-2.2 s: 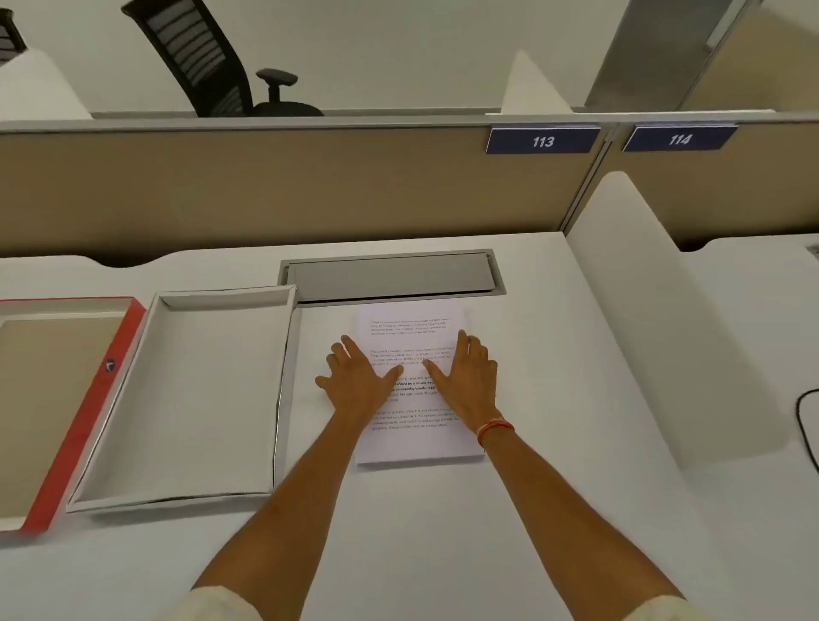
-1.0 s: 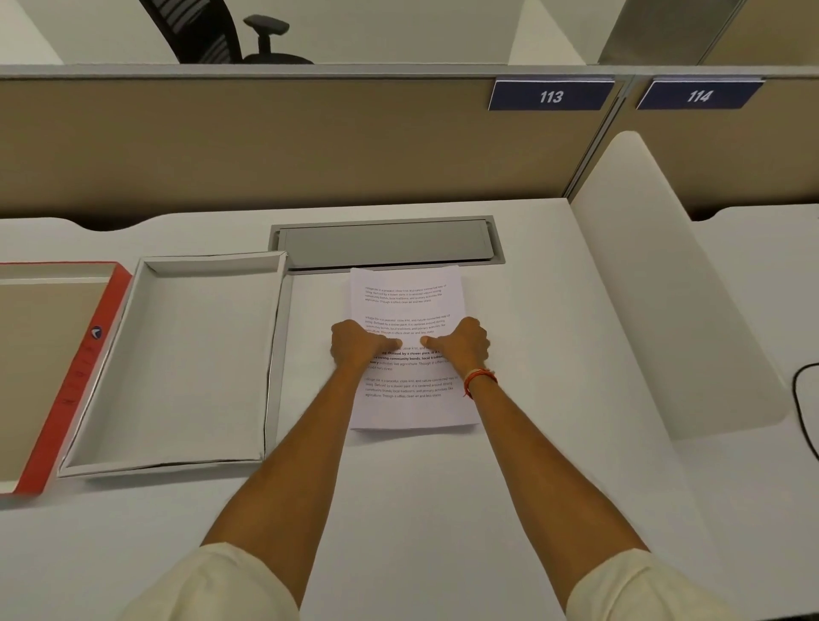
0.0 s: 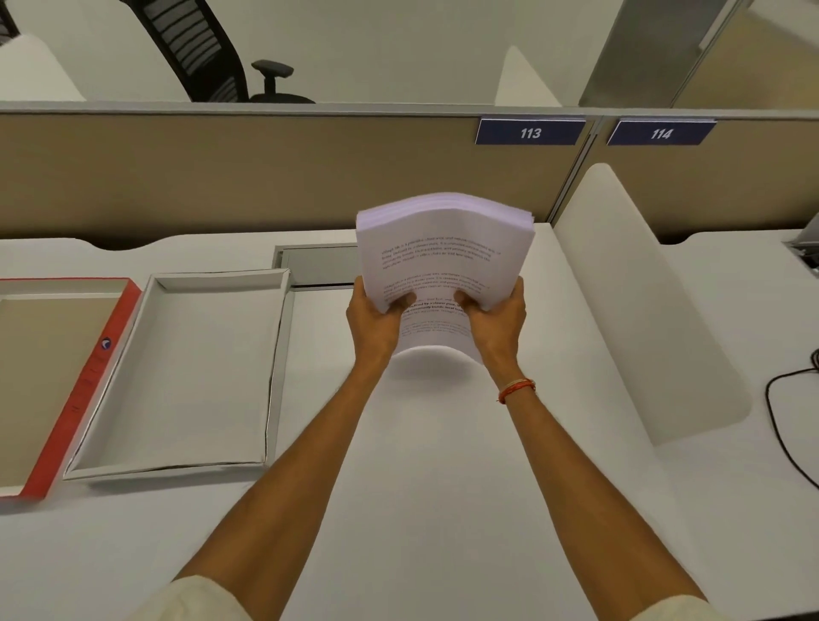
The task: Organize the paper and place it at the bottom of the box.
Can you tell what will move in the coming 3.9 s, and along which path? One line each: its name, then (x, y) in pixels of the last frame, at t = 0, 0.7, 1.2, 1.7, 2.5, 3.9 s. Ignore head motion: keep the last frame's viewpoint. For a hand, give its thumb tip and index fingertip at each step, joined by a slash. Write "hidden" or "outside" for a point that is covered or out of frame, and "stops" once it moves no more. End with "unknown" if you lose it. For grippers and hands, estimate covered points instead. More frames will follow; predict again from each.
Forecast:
stack of printed paper: (438, 284) (446, 308) (434, 306) (346, 322) (165, 352) (189, 361)
left hand: (412, 292)/(382, 273) (420, 320)/(386, 299) (409, 305)/(375, 286) (318, 315)/(289, 298) (149, 350)/(136, 327) (172, 362)/(156, 350)
right hand: (457, 292)/(492, 275) (459, 320)/(496, 300) (452, 303)/(489, 287) (364, 313)/(391, 300) (204, 345)/(226, 336) (222, 357)/(241, 350)

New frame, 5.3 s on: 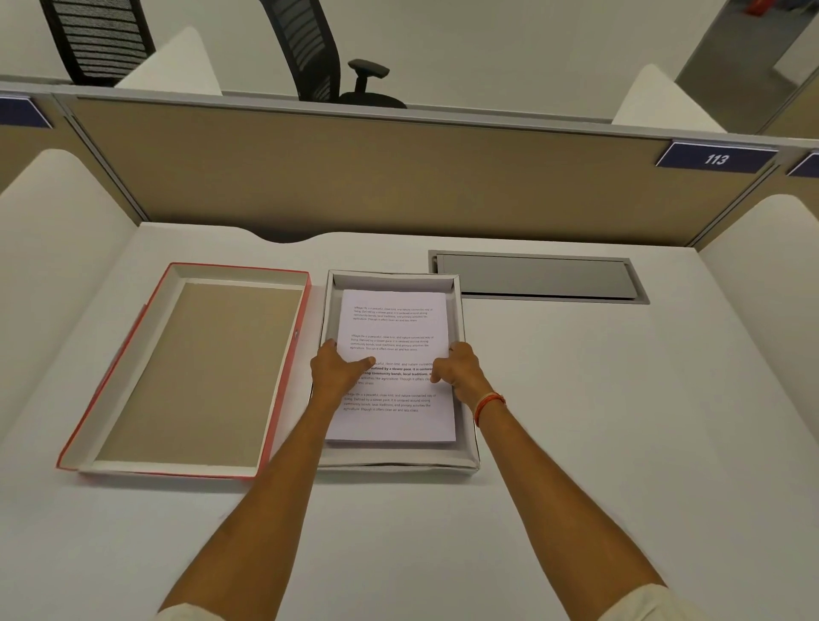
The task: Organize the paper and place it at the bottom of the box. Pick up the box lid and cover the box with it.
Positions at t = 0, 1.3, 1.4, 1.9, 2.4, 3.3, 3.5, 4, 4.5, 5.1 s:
red-edged box lid: (205, 368) (205, 368) (205, 368) (205, 368) (205, 368) (205, 368) (212, 370) (212, 371) (200, 354) (211, 332)
left hand: (375, 358)/(346, 351) (402, 407)/(392, 398) (403, 407)/(391, 398) (408, 409)/(397, 397) (406, 422)/(399, 401) (216, 383)/(207, 381) (142, 410)/(125, 419) (127, 461)/(77, 489) (102, 417)/(44, 427) (152, 394)/(72, 388)
right hand: (432, 377)/(441, 357) (413, 287)/(403, 290) (410, 287)/(400, 292) (407, 285)/(391, 294) (405, 286)/(390, 293) (339, 292)/(342, 280) (295, 320)/(305, 305) (272, 371)/(281, 358) (272, 369)/(286, 354) (113, 262)/(134, 277)

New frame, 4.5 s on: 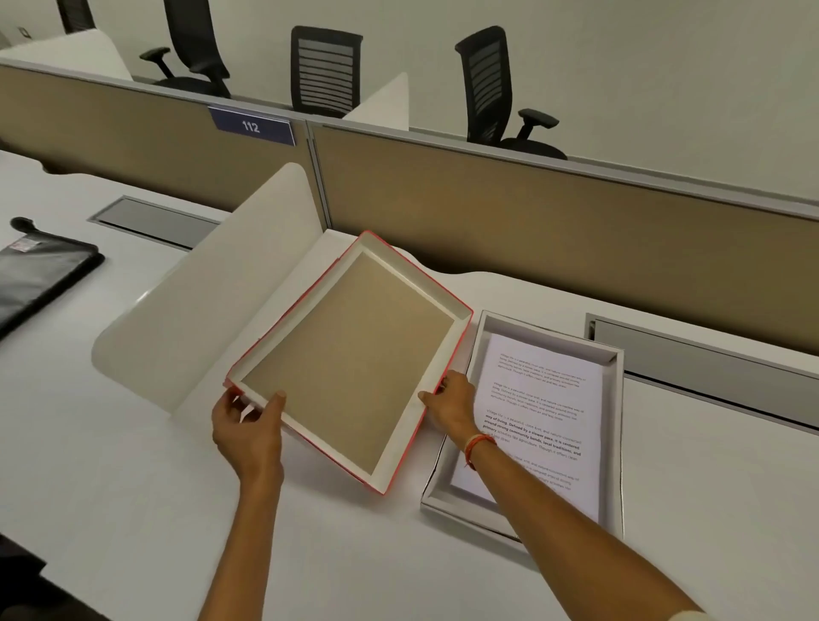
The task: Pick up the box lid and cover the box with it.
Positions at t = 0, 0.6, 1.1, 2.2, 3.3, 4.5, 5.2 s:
red-edged box lid: (354, 359) (383, 350) (425, 343) (544, 430) (555, 441) (548, 440) (563, 453)
left hand: (285, 396)/(243, 390) (344, 396)/(288, 372) (339, 367)/(336, 341) (476, 383)/(462, 366) (526, 405)/(505, 359) (519, 413)/(490, 367) (689, 444)/(632, 384)
right hand: (418, 394)/(432, 384) (348, 273)/(355, 287) (455, 292)/(458, 292) (630, 463)/(641, 444) (597, 430)/(631, 398) (574, 430)/(612, 405) (764, 471)/(794, 428)

